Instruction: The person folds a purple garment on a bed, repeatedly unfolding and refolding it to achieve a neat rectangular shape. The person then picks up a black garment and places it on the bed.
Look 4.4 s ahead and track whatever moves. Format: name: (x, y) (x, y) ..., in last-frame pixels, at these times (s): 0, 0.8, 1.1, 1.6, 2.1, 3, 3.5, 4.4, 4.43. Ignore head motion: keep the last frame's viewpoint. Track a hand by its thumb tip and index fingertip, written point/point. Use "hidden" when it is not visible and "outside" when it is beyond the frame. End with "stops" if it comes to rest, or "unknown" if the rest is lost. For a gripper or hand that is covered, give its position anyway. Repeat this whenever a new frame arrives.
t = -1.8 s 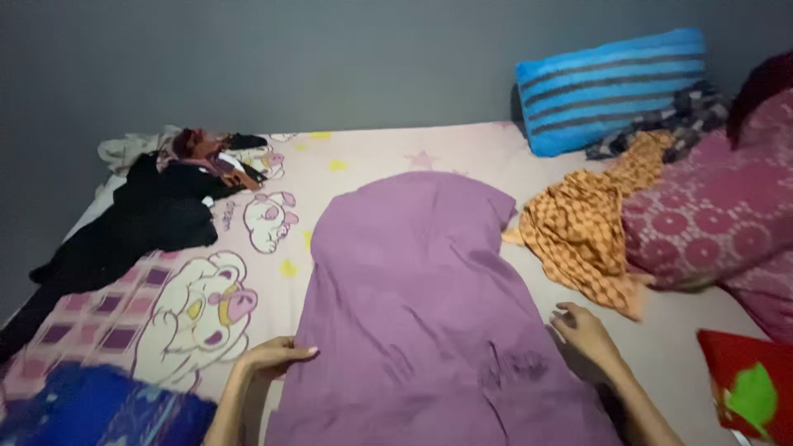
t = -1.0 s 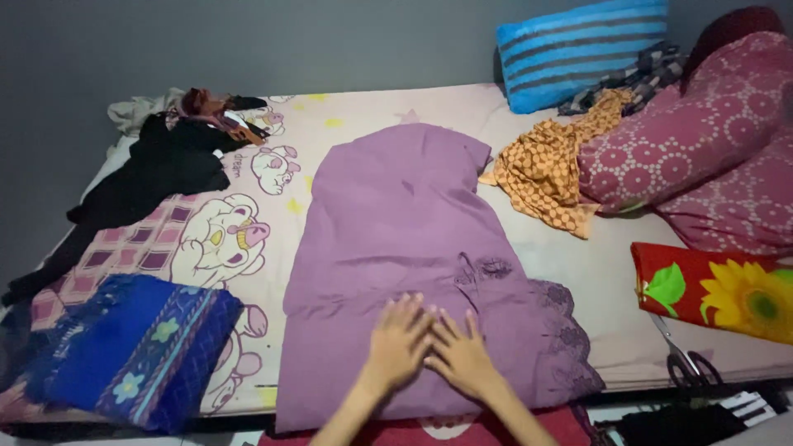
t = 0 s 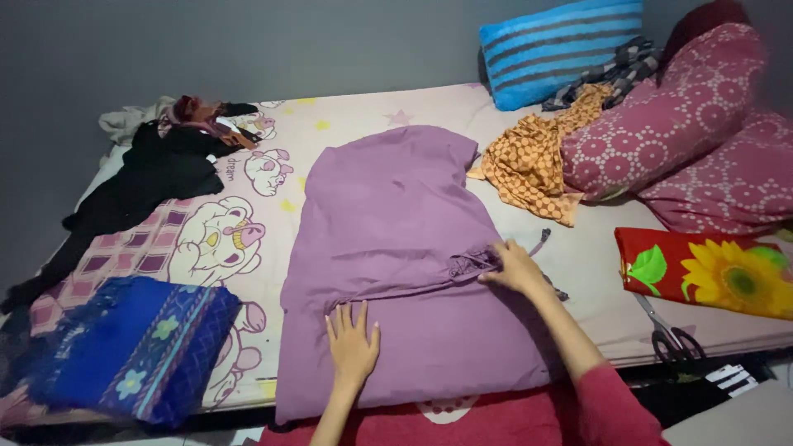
purple lace-trimmed garment: (403, 279) (399, 269) (408, 268) (413, 314) (411, 269) (399, 261) (401, 259) (414, 292) (414, 287)
left hand: (376, 325)/(364, 301) (384, 408)/(374, 341) (311, 386)/(335, 360) outside (273, 258)/(268, 259) (275, 323)/(270, 332) (298, 355)/(324, 316) (379, 317)/(370, 293) (367, 315)/(357, 292)
right hand: (479, 280)/(488, 249) (491, 337)/(465, 276) (552, 358)/(515, 334) (613, 420)/(600, 419) (532, 228)/(528, 209) (512, 329)/(486, 301) (515, 332)/(485, 301) (441, 301)/(435, 283) (458, 294)/(452, 277)

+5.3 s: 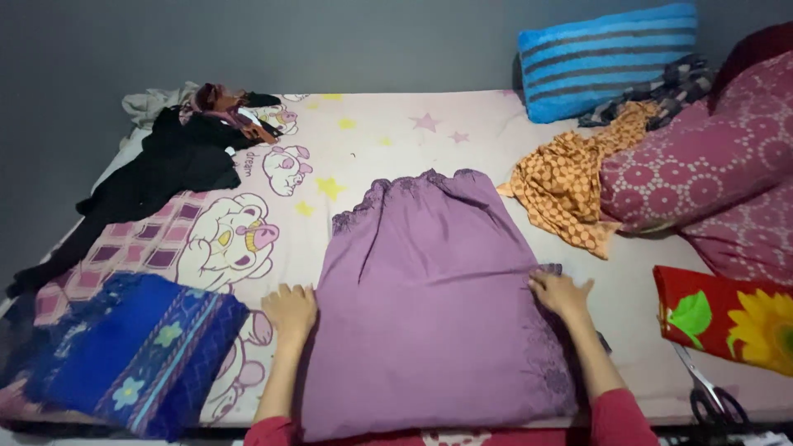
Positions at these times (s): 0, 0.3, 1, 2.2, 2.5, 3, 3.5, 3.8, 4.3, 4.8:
purple lace-trimmed garment: (434, 310) (430, 290) (418, 251) (426, 289) (461, 273) (439, 225) (428, 167) (413, 79) (424, 279) (429, 318)
left hand: (310, 284)/(299, 293) (343, 231)/(325, 253) (303, 213)/(298, 214) (379, 406)/(418, 353) (405, 385)/(449, 331) (314, 200)/(330, 181) (309, 95)/(311, 92) (304, 64)/(292, 80) (326, 374)/(336, 360) outside/(325, 418)
right hand: (529, 279)/(531, 272) (498, 218)/(498, 219) (500, 177)/(512, 167) (552, 299)/(553, 254) (583, 229)/(603, 203) (577, 205)/(567, 185) (552, 120)/(542, 96) (567, 97)/(564, 71) (536, 353)/(516, 328) (551, 409)/(528, 384)

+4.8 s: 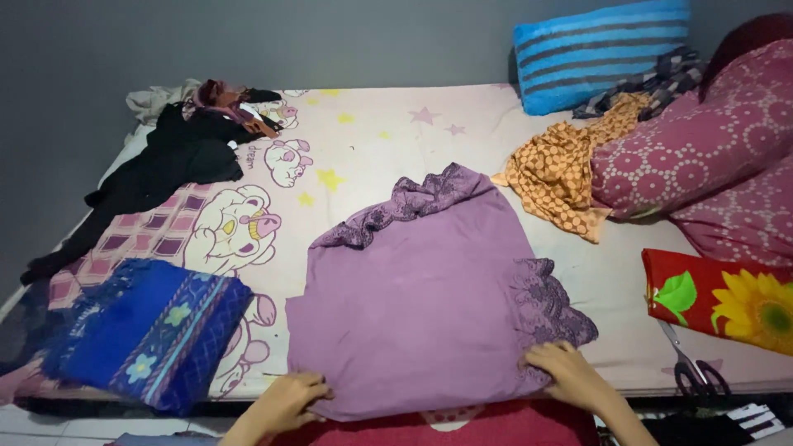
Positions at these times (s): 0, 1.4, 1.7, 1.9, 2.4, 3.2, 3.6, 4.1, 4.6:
purple lace-trimmed garment: (428, 304) (424, 287) (430, 295) (428, 296) (427, 297) (427, 319) (425, 281) stops
left hand: (322, 423)/(330, 396) (328, 263)/(316, 266) (313, 259)/(321, 251) (311, 247)/(299, 230) (407, 387)/(387, 337) (298, 326)/(291, 331) (343, 241)/(335, 228) (406, 353)/(395, 317) (430, 330)/(439, 317)
right hand: (542, 388)/(521, 365) (534, 373)/(516, 363) (538, 380)/(523, 358) (543, 383)/(528, 362) (542, 381)/(531, 359) (551, 321)/(539, 296) (493, 217)/(498, 193) (490, 305)/(505, 297) (532, 290)/(533, 287)

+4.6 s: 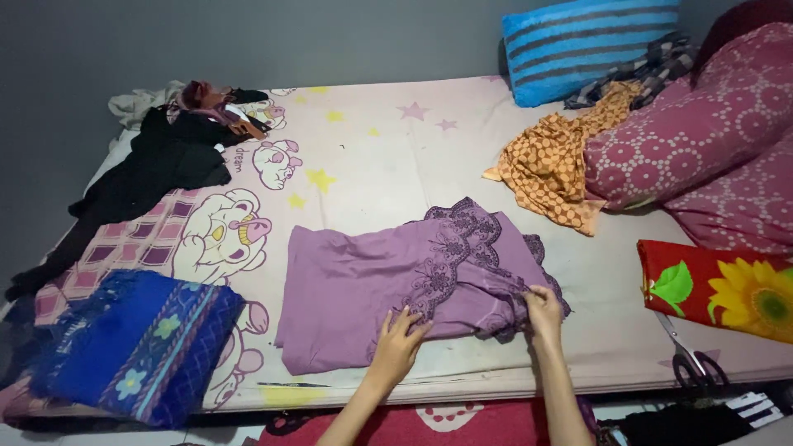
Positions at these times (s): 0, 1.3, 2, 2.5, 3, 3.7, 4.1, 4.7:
purple lace-trimmed garment: (415, 287) (414, 283) (420, 282) (426, 288) (423, 282) (425, 276) (428, 278) (414, 287)
left hand: (423, 337)/(432, 323) (455, 345)/(464, 325) (319, 296)/(310, 301) (303, 224)/(303, 229) (300, 225)/(299, 239) (291, 279)/(287, 289) (315, 264)/(291, 257) (345, 237)/(350, 231)
right hand: (525, 291)/(526, 288) (461, 266)/(462, 247) (449, 274)/(452, 275) (464, 224)/(466, 231) (446, 217)/(452, 205) (337, 370)/(326, 331) (463, 274)/(460, 268) (470, 221)/(451, 210)

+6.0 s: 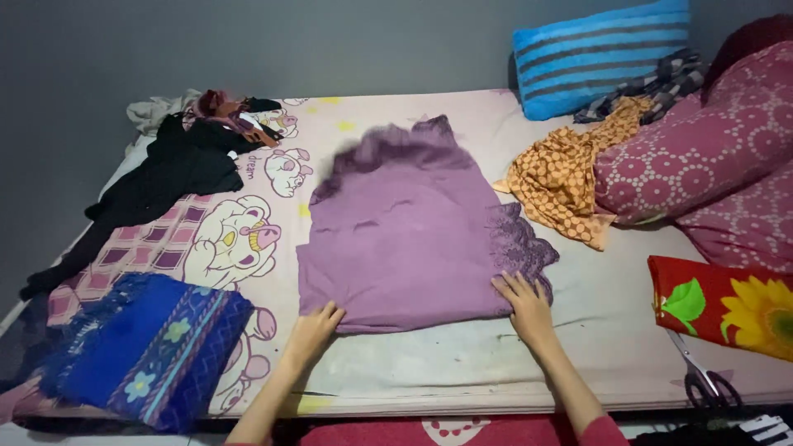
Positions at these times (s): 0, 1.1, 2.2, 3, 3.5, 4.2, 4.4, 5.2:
purple lace-trimmed garment: (415, 238) (415, 293) (428, 294) (400, 239) (405, 272) (412, 320) (415, 331) (419, 330)
left hand: (333, 334)/(341, 313) (343, 327)/(350, 313) (296, 276)/(295, 268) (335, 318)/(343, 291) (304, 366)/(319, 359) (297, 373)/(292, 385) (300, 392)/(290, 408) (313, 441)/(309, 445)
right hand: (515, 310)/(491, 280) (491, 271)/(466, 244) (550, 234)/(559, 229) (497, 289)/(484, 266) (542, 326)/(540, 330) (505, 352)/(507, 353) (527, 363)/(529, 364) (499, 398)/(524, 391)

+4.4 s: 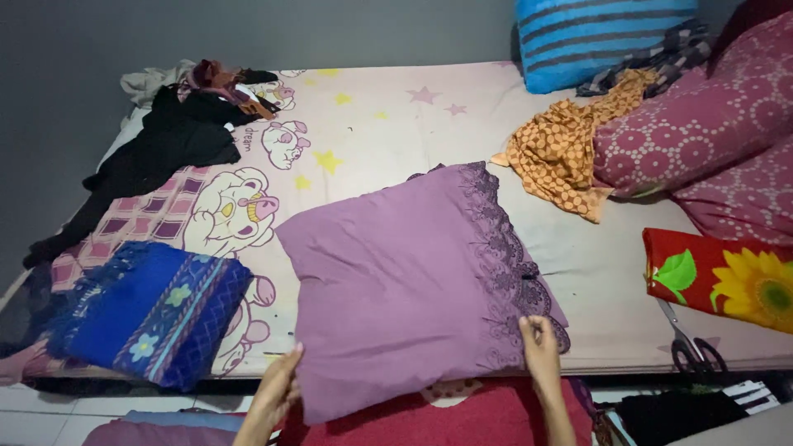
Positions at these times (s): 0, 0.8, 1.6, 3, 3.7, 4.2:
purple lace-trimmed garment: (415, 291) (418, 291) (413, 282) (398, 266) (388, 267) (411, 273)
left hand: (304, 346)/(295, 361) (317, 392)/(313, 397) (367, 389)/(382, 356) (366, 281)/(354, 257) (297, 283)/(271, 282) (450, 371)/(448, 357)
right hand: (522, 321)/(524, 322) (494, 352)/(518, 347) (513, 350)/(491, 320) (429, 248)/(428, 236) (487, 238)/(508, 223) (449, 279)/(464, 250)

